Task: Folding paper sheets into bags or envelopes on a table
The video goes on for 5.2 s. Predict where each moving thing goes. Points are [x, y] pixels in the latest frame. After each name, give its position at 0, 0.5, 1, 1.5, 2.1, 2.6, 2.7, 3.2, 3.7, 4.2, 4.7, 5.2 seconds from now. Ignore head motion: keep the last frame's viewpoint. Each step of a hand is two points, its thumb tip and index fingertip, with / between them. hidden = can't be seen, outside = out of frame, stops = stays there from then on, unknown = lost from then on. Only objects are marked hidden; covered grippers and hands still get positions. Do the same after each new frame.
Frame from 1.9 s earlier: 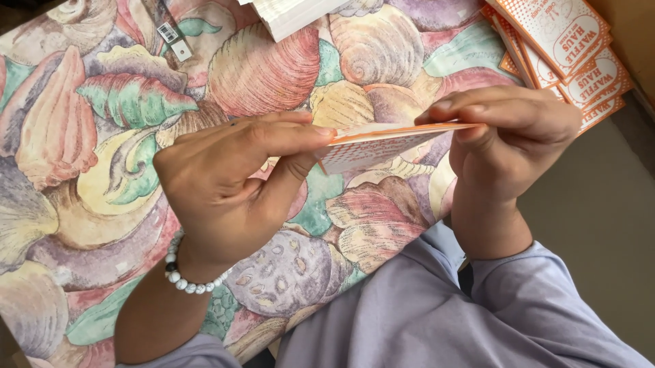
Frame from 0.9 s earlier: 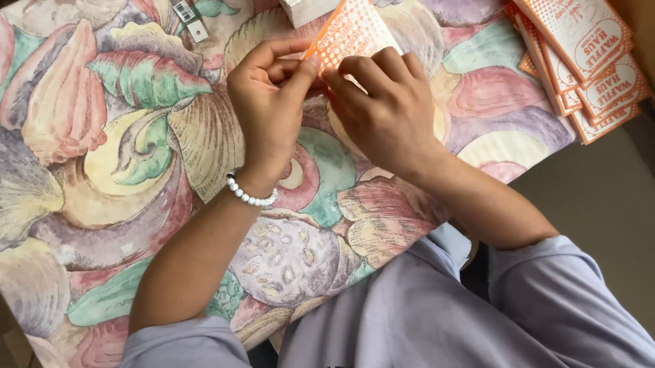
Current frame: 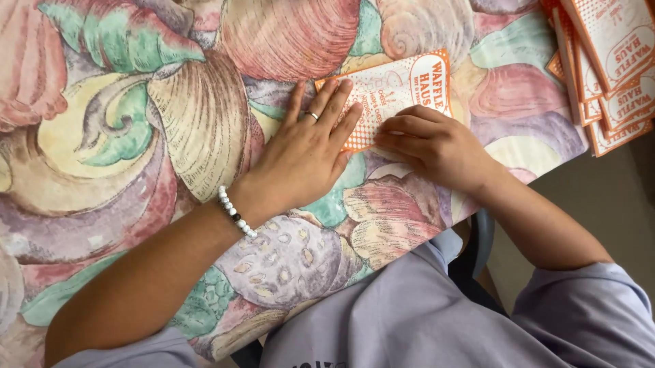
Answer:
folded orange and white Waffle Haus paper bag: [387, 100] [389, 103] [391, 104] [393, 103] [388, 103] [392, 102] [392, 102] [395, 99] [387, 102] [392, 102] [390, 100] [423, 102]
left hand: [356, 152]/[363, 103] [352, 152]/[365, 108] [348, 149]/[364, 109] [349, 152]/[363, 106] [348, 153]/[363, 106] [352, 156]/[363, 106] [352, 156]/[364, 105] [350, 153]/[362, 104] [350, 153]/[359, 103] [357, 157]/[346, 95] [357, 129]/[349, 73] [417, 74]/[416, 68]
right hand: [382, 152]/[374, 141] [395, 149]/[386, 138] [400, 152]/[394, 139] [416, 142]/[408, 131] [423, 139]/[420, 129] [417, 114]/[403, 101] [396, 104]/[379, 81] [444, 61]/[437, 74] [420, 139]/[415, 132] [393, 109]/[367, 79] [440, 47]/[437, 58] [432, 76]/[453, 73]

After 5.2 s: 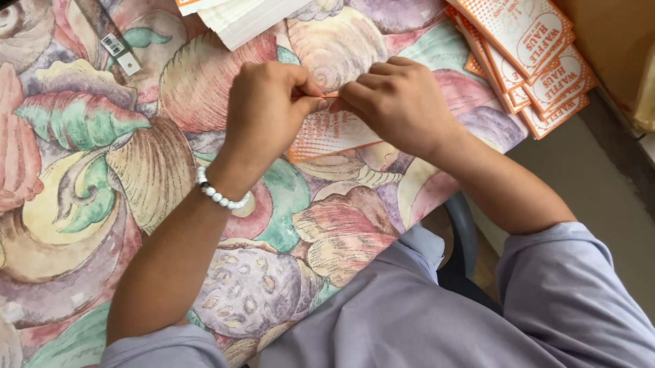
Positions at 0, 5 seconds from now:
folded orange and white Waffle Haus paper bag: [336, 125] [494, 52]
left hand: [326, 102]/[321, 98] [165, 81]/[160, 73]

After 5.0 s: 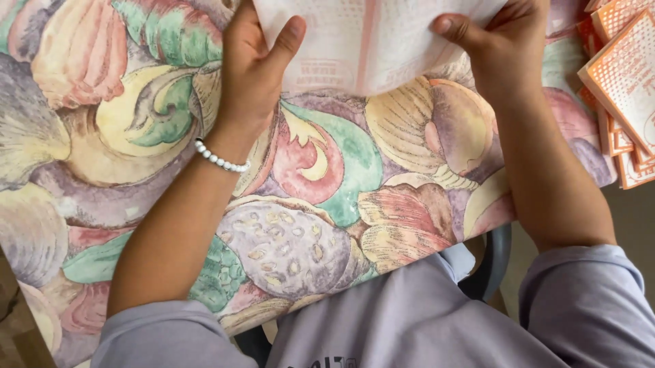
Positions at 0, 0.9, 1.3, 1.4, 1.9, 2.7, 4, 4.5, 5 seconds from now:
unfolded white Waffle Haus printed paper sheets: [370, 26] [372, 21] [365, 17] [365, 17] [371, 21] [376, 28] [375, 28] [367, 22] [385, 168]
left hand: [301, 21]/[292, 10] [276, 29]/outside [274, 30]/outside [277, 29]/outside [279, 30]/[278, 2] [286, 32]/[289, 8] [296, 35]/[300, 19] [291, 41]/[295, 19] [311, 166]/[310, 157]

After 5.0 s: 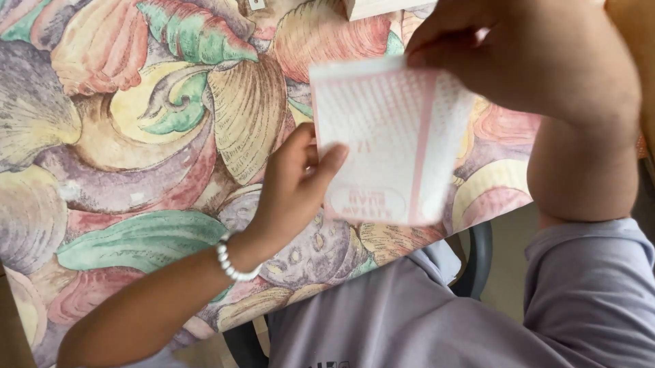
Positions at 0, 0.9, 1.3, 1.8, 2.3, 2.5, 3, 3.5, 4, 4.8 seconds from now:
unfolded white Waffle Haus printed paper sheets: [399, 141] [372, 150] stops
left hand: [336, 137]/[332, 134] [346, 87]/[323, 100] [313, 111]/[317, 108] [306, 107]/[314, 97] [296, 100]/[313, 101] [306, 105]/[312, 99] [305, 102]/[309, 102] [305, 101]/[308, 102] [305, 103]/[308, 99] [308, 110]/[323, 103]

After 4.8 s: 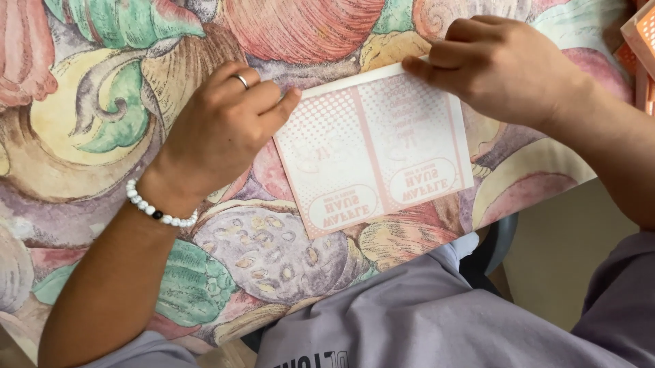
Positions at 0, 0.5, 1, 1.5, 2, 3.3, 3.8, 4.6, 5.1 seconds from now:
left hand: [277, 99]/[297, 88] [277, 107]/[268, 133] [285, 101]/[296, 99] [274, 108]/[268, 137] [272, 109]/[265, 138] [267, 107]/[262, 138] [270, 118]/[259, 134] [330, 132]/[330, 82] [333, 122]/[350, 71]
right hand: [434, 62]/[412, 63] [425, 74]/[412, 71] [425, 74]/[386, 67] [431, 75]/[374, 69] [430, 72]/[372, 75] [433, 73]/[368, 72] [434, 69]/[369, 71] [407, 64]/[419, 65] [403, 63]/[429, 68]

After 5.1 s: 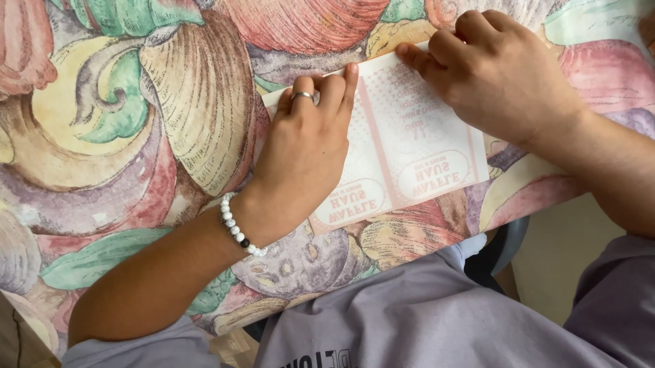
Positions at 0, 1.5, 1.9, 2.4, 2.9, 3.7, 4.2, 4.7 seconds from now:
left hand: [331, 117]/[350, 64] [343, 116]/[364, 57] [348, 109]/[368, 55] [349, 102]/[371, 58] [348, 106]/[384, 49] [350, 101]/[370, 54] [300, 119]/[314, 77] [284, 126]/[300, 81]
right hand: [408, 55]/[435, 61] [415, 50]/[442, 61] [416, 46]/[446, 64] [432, 43]/[462, 60] [436, 38]/[459, 57] [486, 23]/[477, 30] [432, 61]/[425, 48] [410, 59]/[414, 59]

